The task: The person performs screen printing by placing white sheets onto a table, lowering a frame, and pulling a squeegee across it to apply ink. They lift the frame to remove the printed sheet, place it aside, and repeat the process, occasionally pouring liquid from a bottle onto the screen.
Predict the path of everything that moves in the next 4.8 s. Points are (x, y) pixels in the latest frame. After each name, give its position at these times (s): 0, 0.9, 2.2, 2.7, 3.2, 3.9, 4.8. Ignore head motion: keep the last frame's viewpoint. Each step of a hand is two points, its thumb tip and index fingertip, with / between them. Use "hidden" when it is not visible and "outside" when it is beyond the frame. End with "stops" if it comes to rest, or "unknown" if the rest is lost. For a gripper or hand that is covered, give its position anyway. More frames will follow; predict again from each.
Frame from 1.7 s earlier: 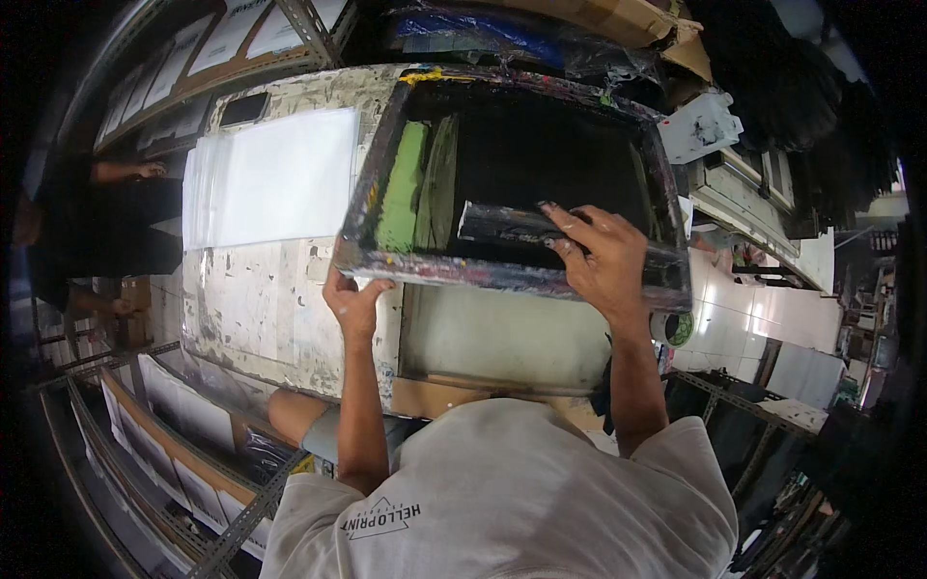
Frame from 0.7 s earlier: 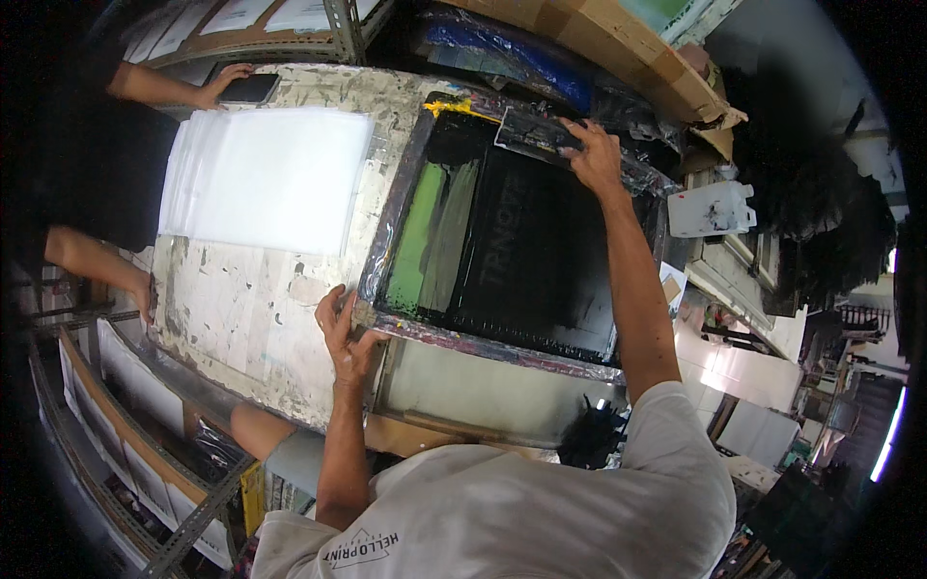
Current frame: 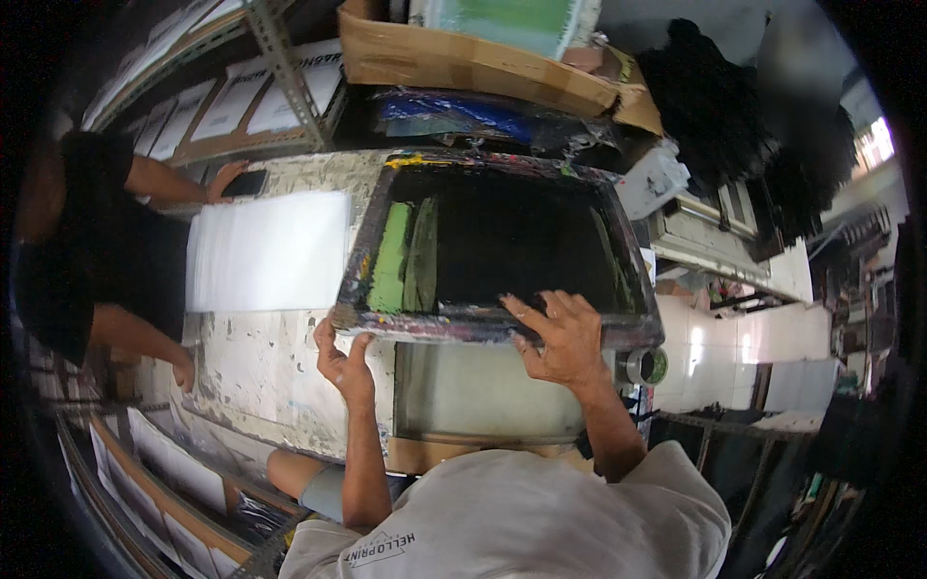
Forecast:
paint-stained screen printing frame: (501, 243) (552, 171) (457, 142) (457, 133) (520, 141) (526, 146) (515, 161)
black ink-stained squeegee: (539, 318) (581, 127) (538, 103) (546, 96) (588, 111) (577, 115) (590, 129)
white sheet: hidden (528, 259) (174, 238) (174, 238) (174, 238) hidden hidden
white sheet: (274, 252) (274, 252) (279, 252) (321, 258) (483, 249) (510, 263) (517, 271)
left hand: (367, 332)/(335, 309) (428, 305)/(416, 309) (330, 291)/(320, 287) (376, 283)/(367, 268) (512, 292)/(519, 268) (539, 315)/(545, 291) (496, 274)/(477, 231)
right hand: (518, 337)/(505, 297) (528, 131)/(541, 88) (548, 129)/(558, 83) (562, 120)/(575, 79) (532, 118)/(552, 77) (537, 119)/(549, 93) (534, 131)/(557, 87)

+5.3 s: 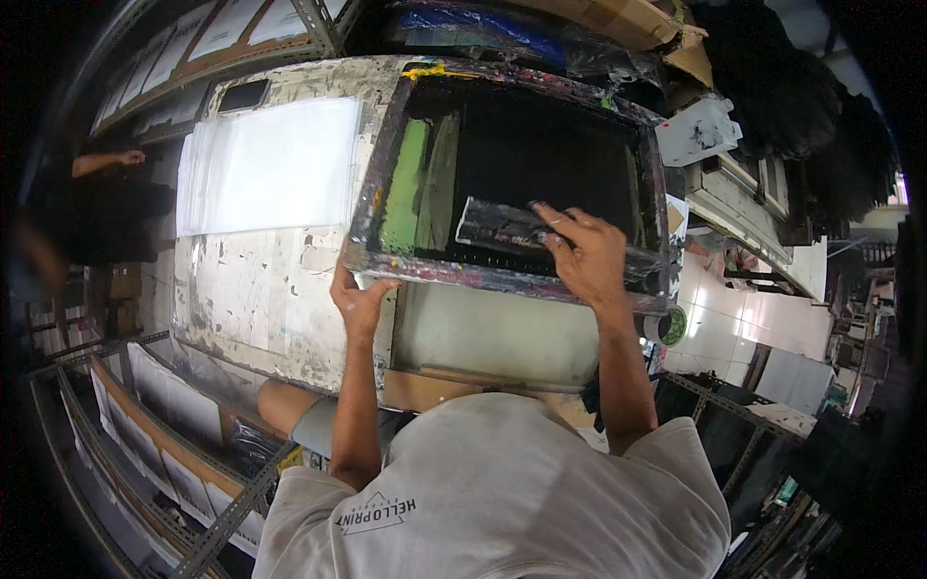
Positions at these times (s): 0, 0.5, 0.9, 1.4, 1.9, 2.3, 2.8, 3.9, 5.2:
paint-stained screen printing frame: (517, 177) (511, 177) (508, 176) (521, 178) (574, 123) (594, 85) (586, 63) (535, 33) (601, 62)
black ink-stained squeegee: (553, 236) (546, 176) (555, 97) (559, 209) (625, 119) (648, 45) (649, 31) outside (667, 49)
white sheet: (552, 199) (552, 199) (552, 199) (552, 199) (552, 199) (540, 191) (542, 177) (152, 192) (152, 192)
white sheet: (275, 165) (275, 165) (275, 165) (275, 165) (275, 165) (275, 165) (275, 165) (270, 164) (545, 189)
left hand: (400, 280)/(357, 240) (407, 288)/(364, 256) (406, 289)/(363, 257) (388, 280)/(353, 249) (367, 170)/(337, 151) (451, 227)/(434, 232) (419, 184)/(428, 196) (322, 198)/(318, 198) (543, 248)/(555, 223)
right hand: (542, 240)/(535, 208) (536, 191)/(529, 147) (543, 100)/(533, 68) (541, 212)/(521, 181) (576, 139)/(590, 64) (598, 31)/outside (596, 21)/outside (609, 25)/outside (605, 15)/outside

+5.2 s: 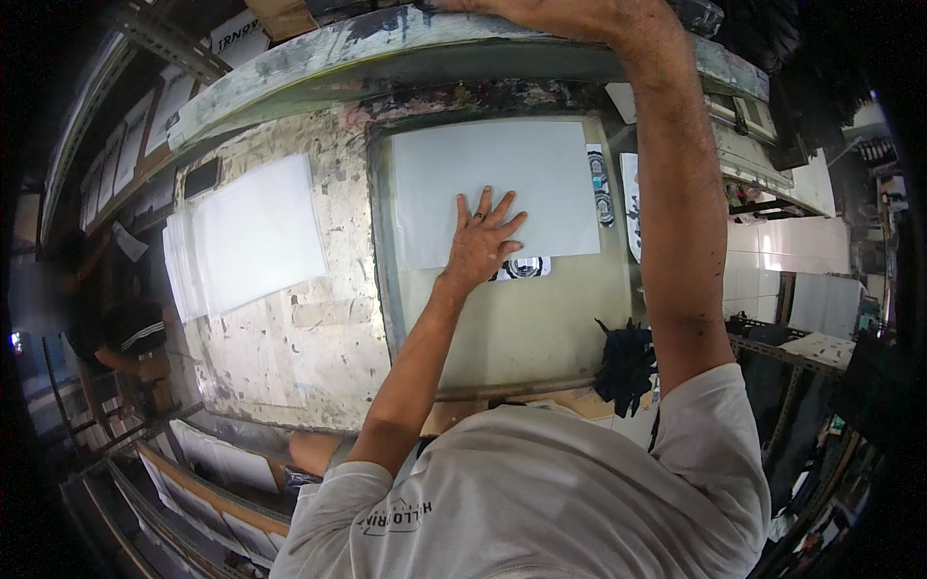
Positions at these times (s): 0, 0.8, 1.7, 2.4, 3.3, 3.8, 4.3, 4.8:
paint-stained screen printing frame: (471, 55) (464, 54) (455, 156) (468, 191) (473, 188) (476, 175) (476, 82) (444, 60)
black ink-stained squeegee: (543, 4) hidden (507, 124) (508, 232) (494, 142) (532, 218) (530, 9) outside
white sheet: (495, 193) (495, 192) (481, 237) hidden hidden hidden (499, 195) (459, 199)
left hand: (519, 247)/(525, 218) (529, 248)/(529, 212) (316, 242)/(278, 221) (400, 320)/(347, 298) (390, 321)/(344, 302) (323, 282)/(263, 272) (422, 258)/(404, 258) (360, 240)/(362, 243)
right hand: (443, 4)/outside (447, 7)/outside (477, 159)/(472, 87) (503, 250)/(479, 207) (486, 148)/(459, 133) (492, 261)/(476, 189) (457, 35)/outside (458, 21)/outside

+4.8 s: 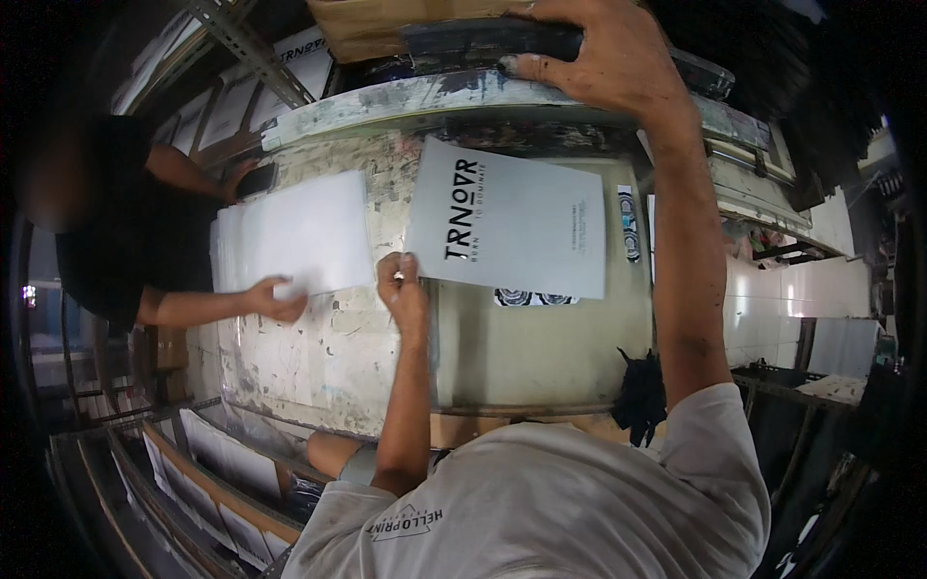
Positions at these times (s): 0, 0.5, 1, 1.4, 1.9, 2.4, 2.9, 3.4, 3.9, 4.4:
paint-stained screen printing frame: (507, 101) (494, 102) (479, 92) (463, 85) (508, 90) (522, 102) (525, 107) (508, 199) (512, 222) (512, 220)
black ink-stained squeegee: (568, 51) (566, 46) (546, 36) (536, 25) hidden hidden hidden (552, 185) (551, 286) (531, 149)
white sheet: (507, 221) (357, 275) (185, 391) (185, 391) (185, 391) (185, 391) (185, 391) (185, 391) hidden hidden
white sheet: (298, 239) (298, 239) (300, 238) (298, 237) (486, 216) (531, 224) (537, 223) (516, 266) hidden hidden
left hand: (408, 255)/(409, 258) (292, 315)/(272, 324) (366, 271)/(356, 267) (355, 248)/(350, 249) (520, 255)/(523, 227) (562, 272)/(569, 245) (570, 272)/(577, 238) (354, 262)/(316, 237) (427, 334)/(386, 310) (431, 341)/(388, 316)
right hand: (520, 71)/(530, 15) (533, 73)/(552, 21) (547, 62)/(557, 11) (545, 53)/(547, 1) (528, 36)/outside (506, 48)/(521, 1) (519, 41)/(538, 5) (536, 217)/(528, 158) (539, 297)/(523, 263) (524, 160)/(508, 125)

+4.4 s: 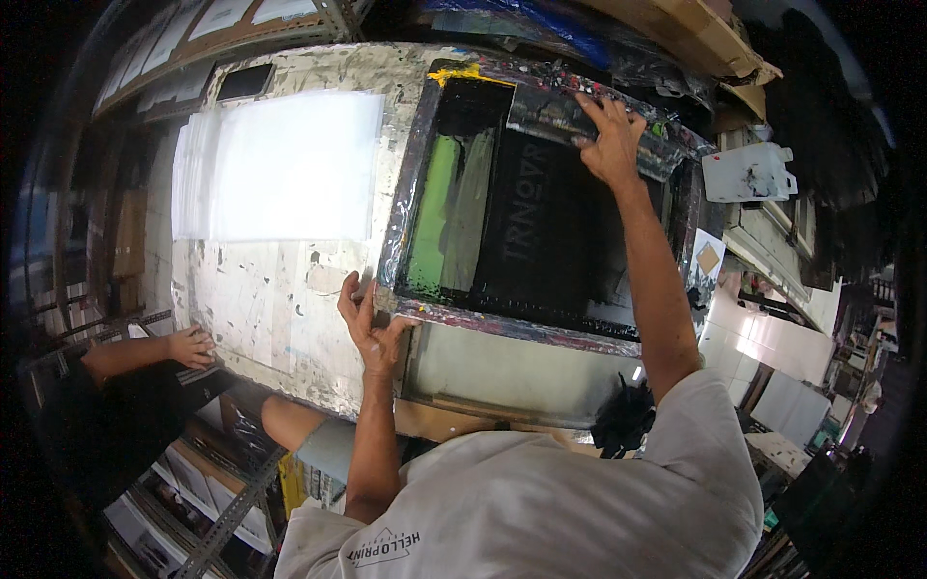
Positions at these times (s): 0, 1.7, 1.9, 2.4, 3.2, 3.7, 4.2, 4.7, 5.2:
paint-stained screen printing frame: (547, 203) (688, 120) (690, 114) (607, 62) (607, 56) (622, 63) (617, 61) (683, 99) (681, 100)
black ink-stained squeegee: (591, 130) (774, 102) (777, 98) (728, 38) (721, 37) (721, 39) (730, 41) (769, 84) (760, 90)
white sheet: hidden (588, 226) (583, 225) (357, 228) (156, 286) (156, 286) (156, 286) hidden hidden
white sheet: (287, 166) (287, 166) (287, 166) (287, 166) (276, 175) (279, 175) (379, 204) (562, 200) (575, 222)
left hand: (421, 318)/(376, 280) (471, 238)/(465, 244) (454, 221)/(448, 230) (244, 273)/(243, 273) (334, 212)/(328, 211) (330, 206)/(327, 205) (428, 224)/(419, 203) (567, 241)/(576, 205) (585, 273)/(594, 236)
right hand: (579, 138)/(575, 94) (731, 77)/(749, 28) (733, 75)/(749, 29) (717, 71)/(741, 26) (717, 76)/(744, 29) (716, 77)/(744, 32) (727, 77)/(753, 28) (730, 59)/(747, 23) (720, 59)/(727, 26)

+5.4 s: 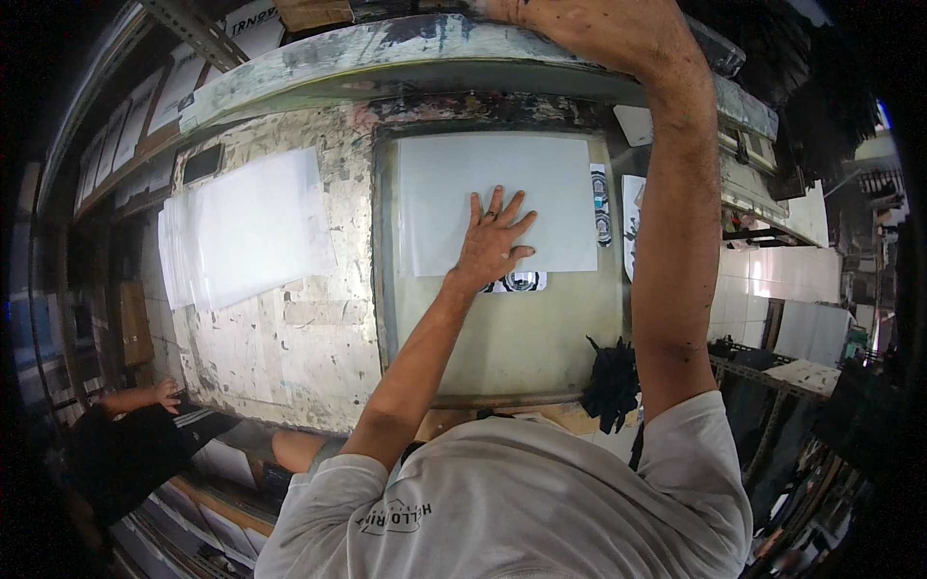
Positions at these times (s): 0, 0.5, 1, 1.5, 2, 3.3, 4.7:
paint-stained screen printing frame: (478, 61) (462, 130) (474, 197) (469, 199) (473, 200) (503, 93) (432, 67)
black ink-stained squeegee: (550, 10) (530, 83) (515, 275) (502, 150) (498, 112) (555, 25) outside
white sheet: (495, 204) (482, 227) hidden hidden hidden (496, 205) (333, 236)
left hand: (533, 253)/(533, 216) (346, 220)/(301, 193) (389, 321)/(334, 292) (394, 330)/(341, 302) (389, 329)/(342, 305) (413, 265)/(398, 265) (252, 300)/(251, 301)
right hand: (491, 8)/outside (502, 112)/(496, 33) (491, 278)/(476, 245) (496, 167)/(477, 123) (485, 118)/(466, 97) (479, 27)/outside (495, 27)/outside

